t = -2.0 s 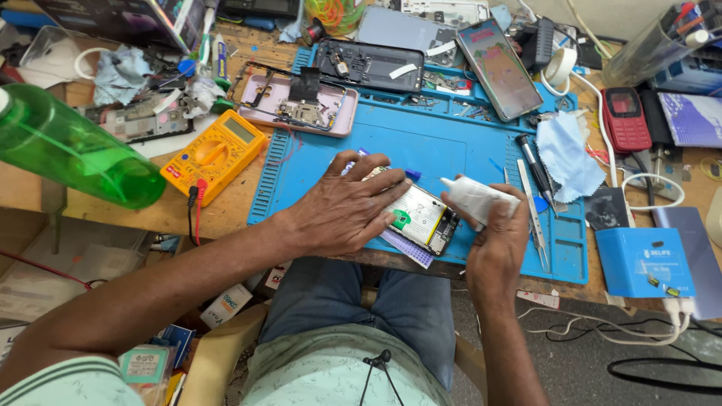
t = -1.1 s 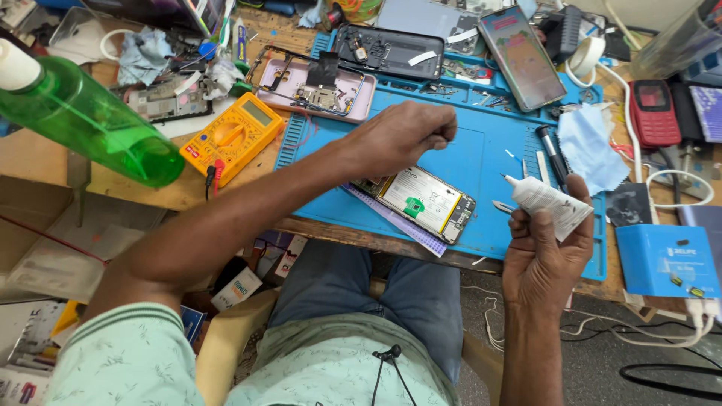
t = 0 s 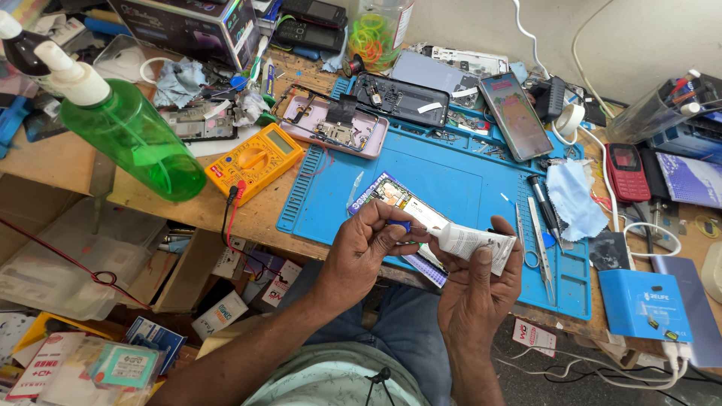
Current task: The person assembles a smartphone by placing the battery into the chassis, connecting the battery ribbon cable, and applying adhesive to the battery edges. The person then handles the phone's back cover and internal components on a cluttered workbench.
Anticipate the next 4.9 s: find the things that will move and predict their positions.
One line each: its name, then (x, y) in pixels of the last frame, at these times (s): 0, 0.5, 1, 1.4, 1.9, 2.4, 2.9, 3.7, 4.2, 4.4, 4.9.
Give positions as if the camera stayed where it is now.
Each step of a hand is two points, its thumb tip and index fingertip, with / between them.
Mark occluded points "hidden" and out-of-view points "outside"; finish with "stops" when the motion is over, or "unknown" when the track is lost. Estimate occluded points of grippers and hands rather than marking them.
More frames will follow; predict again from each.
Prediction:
white glue tube: (475, 245) (475, 249) (467, 244) (406, 198) (251, 85) (232, 100) stops
small blue glue cap: (398, 226) (401, 231) hidden hidden hidden (207, 119) stops
open phone chassis with battery: (417, 214) (417, 214) (417, 214) (417, 214) (412, 227) (410, 221) (423, 209) (460, 197) (428, 210) (419, 203) (418, 209)
left hand: (402, 228)/(411, 223) (403, 231)/(411, 226) (412, 234)/(418, 228) (392, 215)/(398, 166) (239, 97)/(236, 67) (346, 176)/(361, 157) (384, 219)/(379, 170) (388, 220)/(380, 166) (399, 239)/(409, 190) (403, 248)/(413, 200) (406, 242)/(407, 190)
right hand: (487, 252)/(495, 223) (485, 255)/(495, 226) (466, 253)/(485, 225) (461, 230)/(459, 191) (423, 264)/(442, 217) (414, 259)/(440, 213) (422, 247)/(453, 198) (477, 219)/(489, 192) (426, 246)/(456, 206) (416, 253)/(436, 203) (415, 254)/(431, 210)

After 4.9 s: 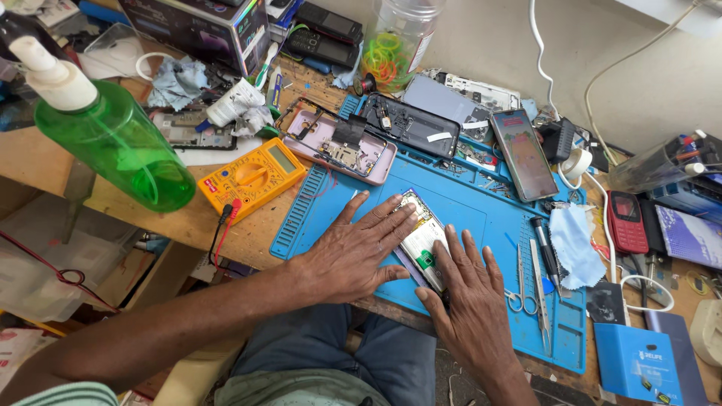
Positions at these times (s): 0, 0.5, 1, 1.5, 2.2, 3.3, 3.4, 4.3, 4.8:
open phone chassis with battery: (422, 238) (423, 232) (421, 238) (439, 254) stops
thin black phone rim frame: (337, 124) (337, 124) (337, 124) (337, 124) (316, 115) (288, 74) (283, 75) (291, 104) (291, 104)
motherboard cover with black foil flap: (344, 145) (344, 145) (344, 145) (344, 145) (344, 145) (348, 150) (347, 149) (465, 219) (446, 233)
left hand: (409, 277)/(414, 219) (408, 262)/(409, 206) (405, 260)/(415, 211) (406, 248)/(419, 208) (350, 173)/(349, 166) (316, 102)/(308, 98) (313, 103)/(306, 97) (344, 153)/(347, 139) (440, 217)/(449, 206)
right hand: (417, 291)/(438, 243) (408, 292)/(438, 242) (409, 296)/(436, 250) (450, 290)/(470, 245) (457, 187)/(458, 168) (366, 153)/(380, 147) (365, 156)/(379, 144) (490, 224)/(489, 213) (472, 234)/(475, 215)

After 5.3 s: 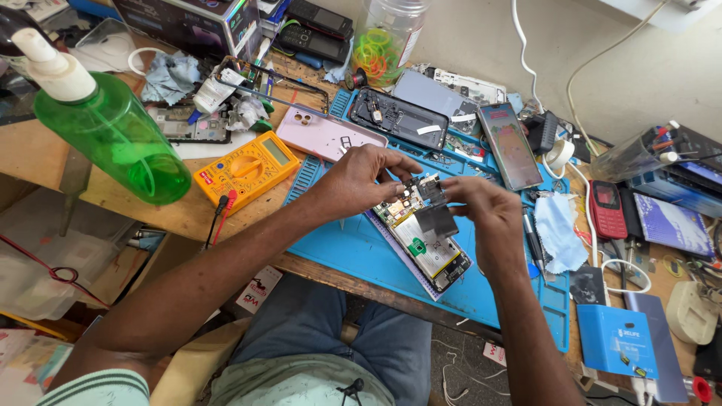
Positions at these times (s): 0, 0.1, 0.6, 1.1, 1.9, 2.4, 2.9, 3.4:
open phone chassis with battery: (426, 240) (426, 240) (426, 240) (424, 229) (420, 225) (421, 227) (414, 230) (412, 223)
motherboard cover with black foil flap: (426, 204) (422, 205) (400, 199) (396, 195) (391, 190) (392, 189) (388, 191) (396, 190)
left hand: (401, 191)/(419, 170) (400, 189)/(417, 167) (358, 196)/(370, 182) (371, 237)/(388, 200) (364, 235)/(378, 195) (366, 241)/(384, 199) (382, 246)/(395, 200) (382, 245)/(396, 200)
right hand: (471, 185)/(450, 188) (441, 192)/(445, 177) (421, 194)/(419, 183) (418, 193)/(420, 182) (415, 192)/(417, 181) (414, 194)/(415, 181) (410, 210)/(407, 194) (398, 235)/(413, 196)

